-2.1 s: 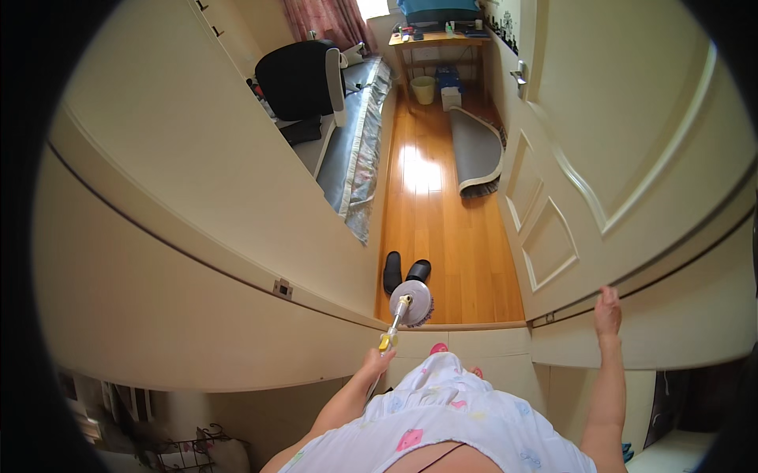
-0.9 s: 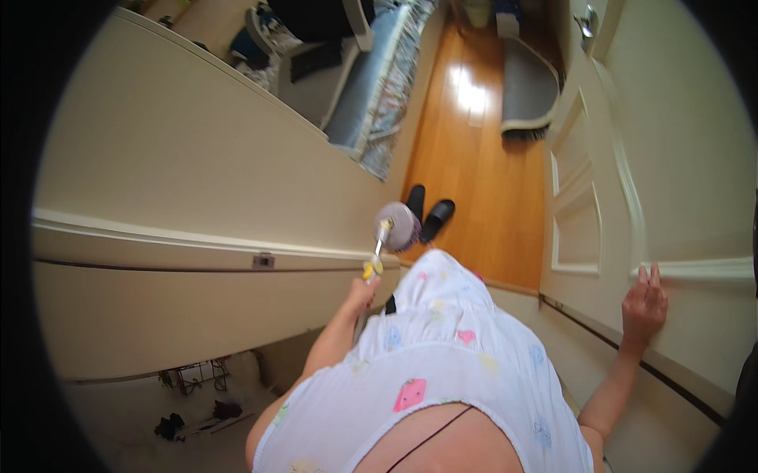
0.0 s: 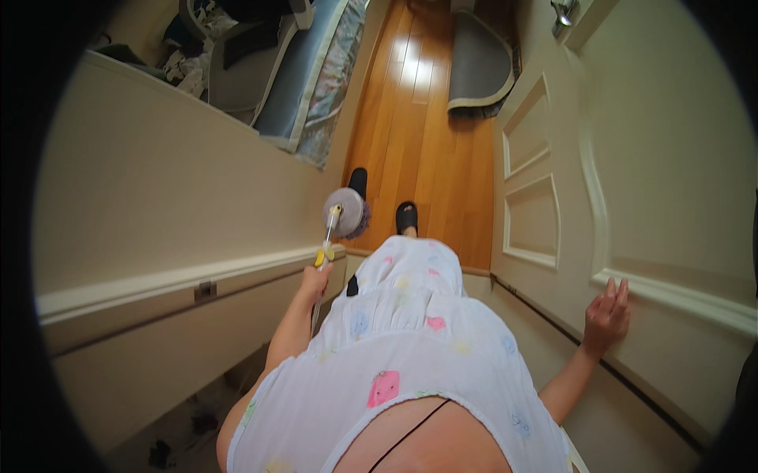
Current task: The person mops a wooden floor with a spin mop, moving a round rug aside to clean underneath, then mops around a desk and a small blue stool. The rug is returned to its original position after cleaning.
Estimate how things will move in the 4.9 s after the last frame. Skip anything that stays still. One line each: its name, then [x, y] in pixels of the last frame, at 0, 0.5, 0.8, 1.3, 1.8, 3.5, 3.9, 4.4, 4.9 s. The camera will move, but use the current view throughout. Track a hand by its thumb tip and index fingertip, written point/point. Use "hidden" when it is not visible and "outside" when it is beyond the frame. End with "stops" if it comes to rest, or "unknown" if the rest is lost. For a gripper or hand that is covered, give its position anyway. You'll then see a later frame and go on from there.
spin mop with purple head: [327, 248] [322, 217] [319, 216] [310, 214] [305, 211] [364, 99] [369, 90] [359, 104] [355, 107]
round multicolored rug: [480, 65] [480, 65] [480, 65] [480, 65] [480, 65] [480, 65] [480, 65] [481, 73] [471, 45]
left hand: [332, 263]/[326, 276] [326, 234]/[321, 248] [325, 230]/[318, 246] [316, 231]/[311, 247] [312, 228]/[309, 241] [364, 109]/[355, 117] [370, 97]/[363, 102] [360, 110]/[354, 116] [357, 113]/[351, 120]
right hand: [613, 292]/[615, 280] [611, 247]/[613, 233] [610, 246]/[615, 230] [612, 241]/[617, 225] [612, 242]/[615, 225] [482, 107]/[484, 108] [468, 118]/[475, 121] [485, 108]/[486, 113] [445, 66]/[442, 55]

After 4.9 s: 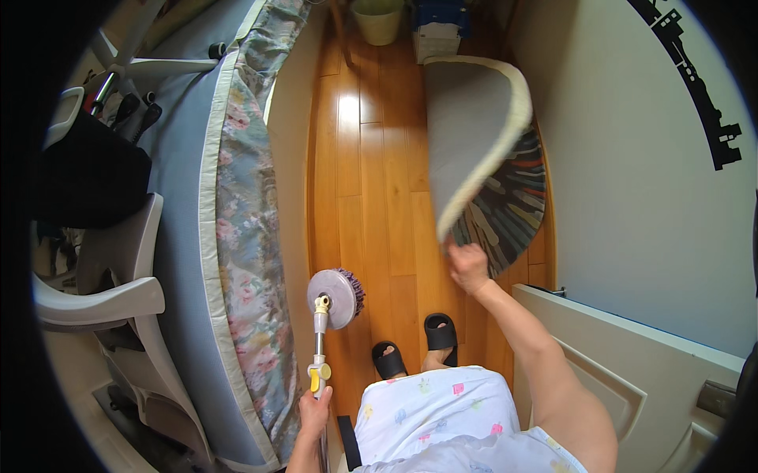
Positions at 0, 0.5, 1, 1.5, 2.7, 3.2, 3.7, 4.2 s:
spin mop with purple head: [319, 367] [324, 384] [332, 286] [342, 210] [327, 127] [325, 244] [313, 192] [349, 130]
round multicolored rug: [483, 160] [430, 176] stops
left hand: [328, 390]/[324, 398] [331, 414]/[329, 416] [336, 316]/[337, 317] [344, 305]/[334, 306] [324, 196]/[322, 216] [324, 335]/[326, 358] [285, 293]/[284, 332] [346, 190]/[347, 217]
right hand: [454, 255]/[449, 237] [400, 260]/[385, 249] [457, 365]/[455, 353] [499, 391]/[498, 378] [544, 356]/[540, 345] [532, 352]/[529, 340] [543, 352]/[538, 339] [561, 381]/[559, 370]

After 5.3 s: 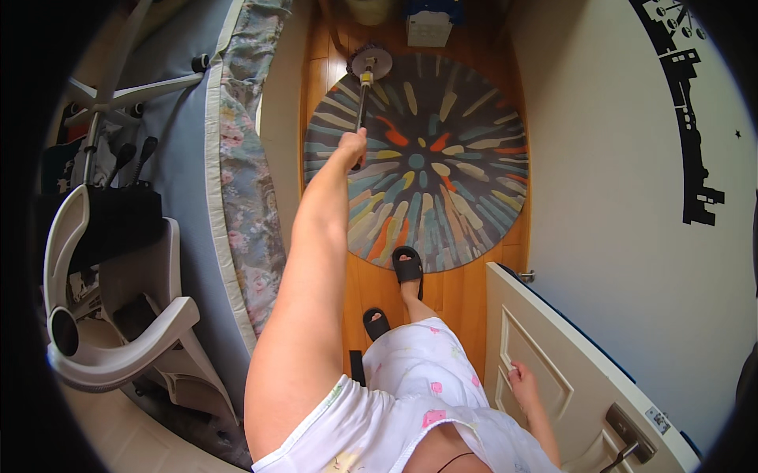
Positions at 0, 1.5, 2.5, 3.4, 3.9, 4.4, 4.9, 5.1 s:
spin mop with purple head: [366, 80] [388, 145] [437, 104] [456, 235] [454, 74] [493, 183] [484, 231] [497, 155]
left hand: [369, 132]/[368, 157] [377, 221]/[366, 231] [411, 158]/[396, 182] [392, 273]/[372, 289] [450, 120]/[447, 135] [450, 245]/[436, 249] [418, 267]/[397, 279] [444, 202]/[421, 220]
right hand: [512, 372]/[512, 364] [481, 427]/[481, 419] [466, 429]/[468, 423] [458, 420]/[461, 412] [446, 437]/[447, 433] [446, 435]/[446, 433] [457, 428]/[460, 421] [458, 431]/[462, 423]

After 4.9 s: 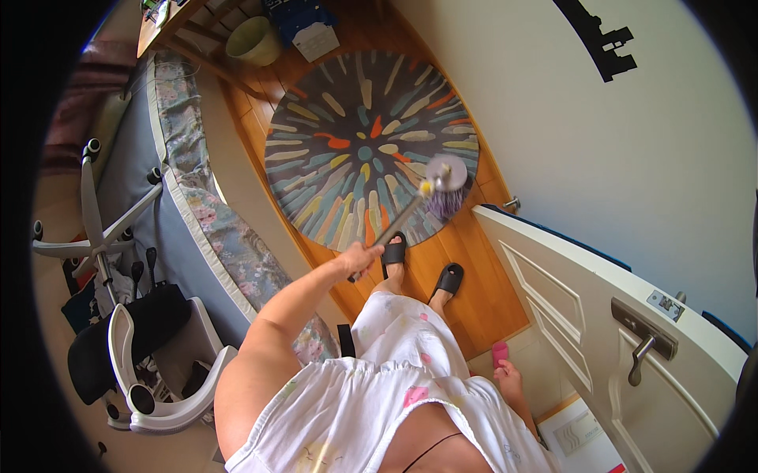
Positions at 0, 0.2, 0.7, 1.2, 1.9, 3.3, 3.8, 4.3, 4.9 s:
spin mop with purple head: [425, 189] [405, 120] [388, 204] [369, 293] [366, 87] [248, 164] [327, 268] [348, 281] [422, 130]
left hand: [384, 246]/[372, 263] [381, 182]/[371, 206] [378, 271]/[373, 284] [354, 346]/[350, 369] [342, 134]/[334, 140] [264, 218]/[268, 242] [351, 319]/[359, 336] [346, 342]/[346, 365] [426, 181]/[424, 199]
right hand: [499, 371]/[500, 363] [501, 373]/[503, 364] [520, 381]/[520, 373] [521, 358]/[520, 350] [486, 363]/[486, 356] [491, 352]/[488, 345] [530, 360]/[529, 353] [519, 348]/[518, 340] [506, 402]/[507, 397]

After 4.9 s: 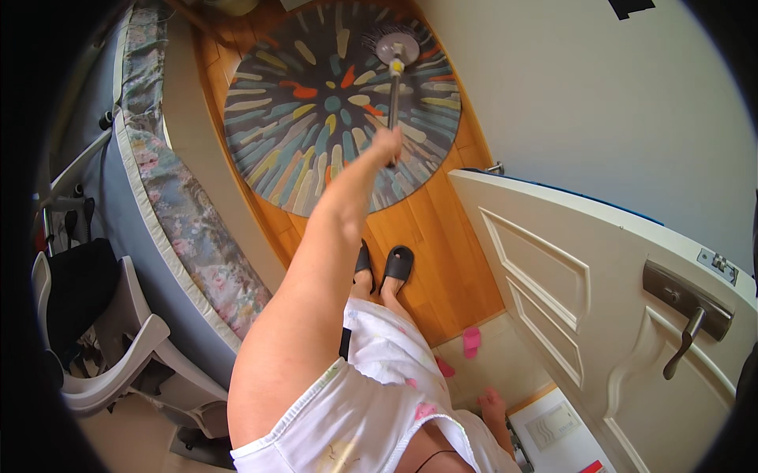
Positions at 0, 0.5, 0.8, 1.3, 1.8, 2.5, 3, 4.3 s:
spin mop with purple head: [397, 67] [355, 216] [298, 261] [296, 278] [300, 296] [304, 296] [257, 114] [282, 252]
left hand: [397, 126]/[392, 147] [310, 291]/[300, 296] [285, 345]/[278, 354] [297, 368]/[293, 379] [318, 386]/[312, 396] [333, 394]/[337, 402] [271, 202]/[275, 222] [306, 367]/[311, 381]
right hand: [483, 396]/[484, 391] [477, 326]/[477, 315] [452, 267]/[448, 257] [425, 208]/[424, 200] [416, 186]/[424, 182] [413, 150]/[420, 149] [414, 155]/[427, 157] [408, 191]/[410, 184]

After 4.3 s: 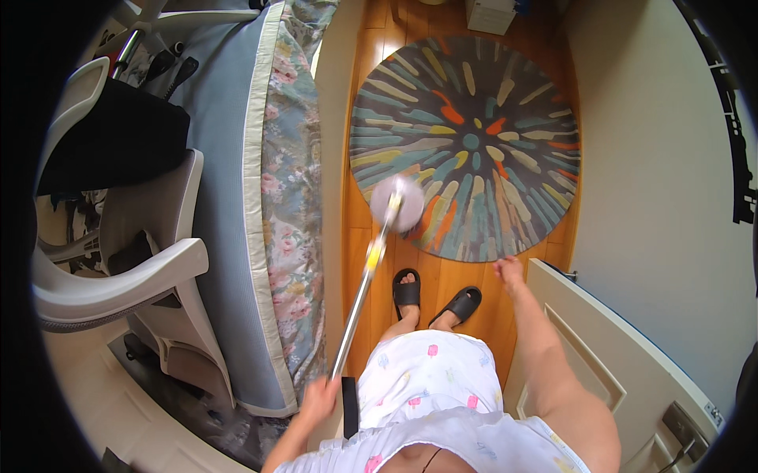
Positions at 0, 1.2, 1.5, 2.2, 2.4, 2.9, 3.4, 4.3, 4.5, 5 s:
spin mop with purple head: [374, 255] [352, 307] [350, 309] [346, 317] [348, 322] [352, 322] [345, 311] [334, 316] stops
left hand: [338, 378]/[332, 392] [323, 393]/[314, 408] [323, 393]/[315, 406] [315, 402]/[304, 414] [318, 396]/[307, 409] [322, 385]/[310, 400] [316, 381]/[303, 392] [302, 396]/[290, 402] stops
right hand: [501, 261]/[504, 255] [493, 267]/[493, 263] [497, 264]/[496, 266] [447, 128]/[449, 130] [435, 118]/[436, 119] [428, 111]/[432, 111] [514, 190]/[513, 196] [524, 251]/[524, 253] [522, 243]/[522, 245] [533, 220]/[533, 221]

